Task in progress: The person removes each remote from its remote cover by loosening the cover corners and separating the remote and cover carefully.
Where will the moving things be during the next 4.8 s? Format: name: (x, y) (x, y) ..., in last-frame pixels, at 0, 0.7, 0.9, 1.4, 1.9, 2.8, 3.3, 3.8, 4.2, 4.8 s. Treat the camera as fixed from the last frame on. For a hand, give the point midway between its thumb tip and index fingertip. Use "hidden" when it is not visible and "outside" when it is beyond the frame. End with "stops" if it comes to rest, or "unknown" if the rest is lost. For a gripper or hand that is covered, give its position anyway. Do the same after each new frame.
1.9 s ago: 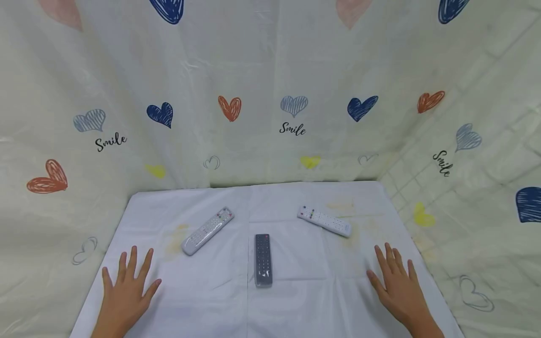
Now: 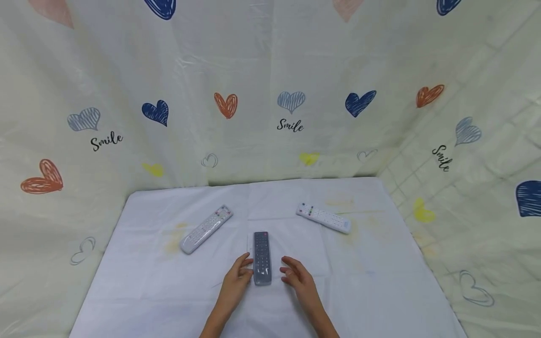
black remote control: (262, 257) (266, 253) (268, 256) (271, 259) (271, 264) (269, 273) (269, 272) (265, 269) (266, 266) (268, 271)
translucent silicone remote cover: (262, 258) (266, 253) (268, 256) (271, 258) (268, 265) (268, 280) (267, 278) (264, 275) (265, 272) (268, 277)
left hand: (257, 262) (269, 261) (270, 260) (274, 262) (279, 262) (274, 261) (271, 259) (266, 259) (266, 258) (265, 254)
right hand: (292, 263) (275, 268) (274, 271) (281, 265) (287, 257) (279, 262) (283, 260) (281, 259) (281, 256) (282, 251)

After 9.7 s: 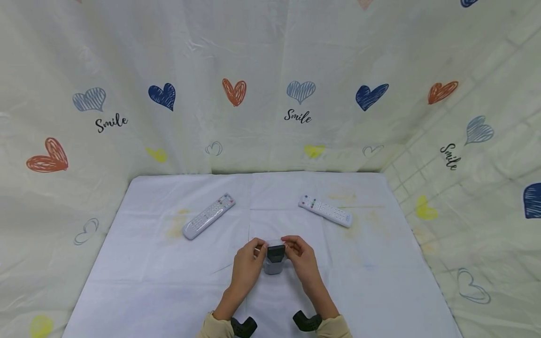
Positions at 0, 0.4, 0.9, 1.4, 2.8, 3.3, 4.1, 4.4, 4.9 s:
left hand: (275, 247) (274, 248) (274, 252) (274, 255) (270, 259) (272, 262) (271, 264) stops
right hand: (290, 243) (290, 246) (291, 251) (293, 255) (288, 259) (290, 261) (290, 262) stops

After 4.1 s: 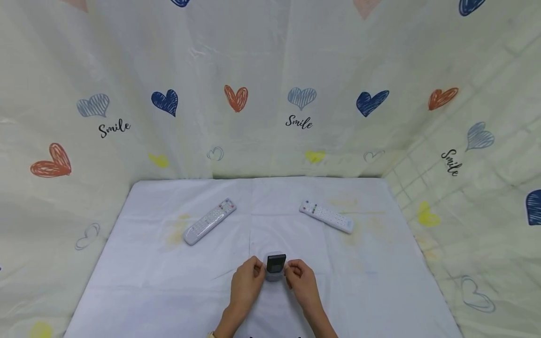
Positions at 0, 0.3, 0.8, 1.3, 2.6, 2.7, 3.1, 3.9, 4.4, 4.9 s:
black remote control: (276, 266) (275, 266) (275, 267) (275, 266) (275, 265) (274, 265) (274, 265) (274, 259) (274, 255) (278, 256)
right hand: (292, 267) (291, 268) (292, 271) (292, 271) (293, 274) (293, 274) (294, 274) (292, 265) (283, 253) (287, 247)

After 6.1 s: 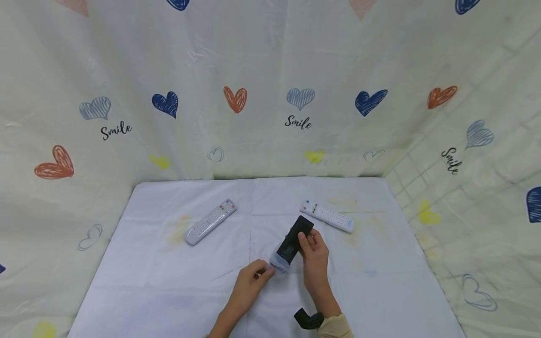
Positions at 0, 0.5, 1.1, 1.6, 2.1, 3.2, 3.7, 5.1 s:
black remote control: (293, 241) (296, 237) (298, 234) (305, 231) (308, 232) (318, 238) (310, 227) (269, 238)
translucent silicone remote cover: (280, 263) (279, 260) (277, 252) (280, 253) (282, 257) (264, 261) (260, 274) (253, 285)
left hand: (281, 273) (281, 273) (285, 263) (284, 266) (283, 271) (271, 272) (265, 281) (266, 241)
right hand: (308, 230) (312, 226) (317, 222) (322, 219) (327, 220) (338, 227) (328, 216) (275, 246)

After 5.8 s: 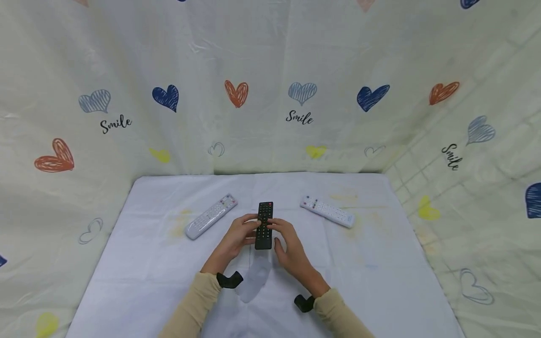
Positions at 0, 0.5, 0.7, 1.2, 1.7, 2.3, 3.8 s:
black remote control: (265, 225) (268, 208) (267, 204) stops
translucent silicone remote cover: (254, 279) (254, 279) (254, 279) (254, 279) (254, 279) (254, 279) (263, 254)
left hand: (268, 218) (270, 201) (270, 198) (269, 198) (267, 199) (259, 231) (214, 219)
right hand: (278, 232) (282, 204) (281, 201) (280, 200) (279, 201) (281, 226) (278, 241)

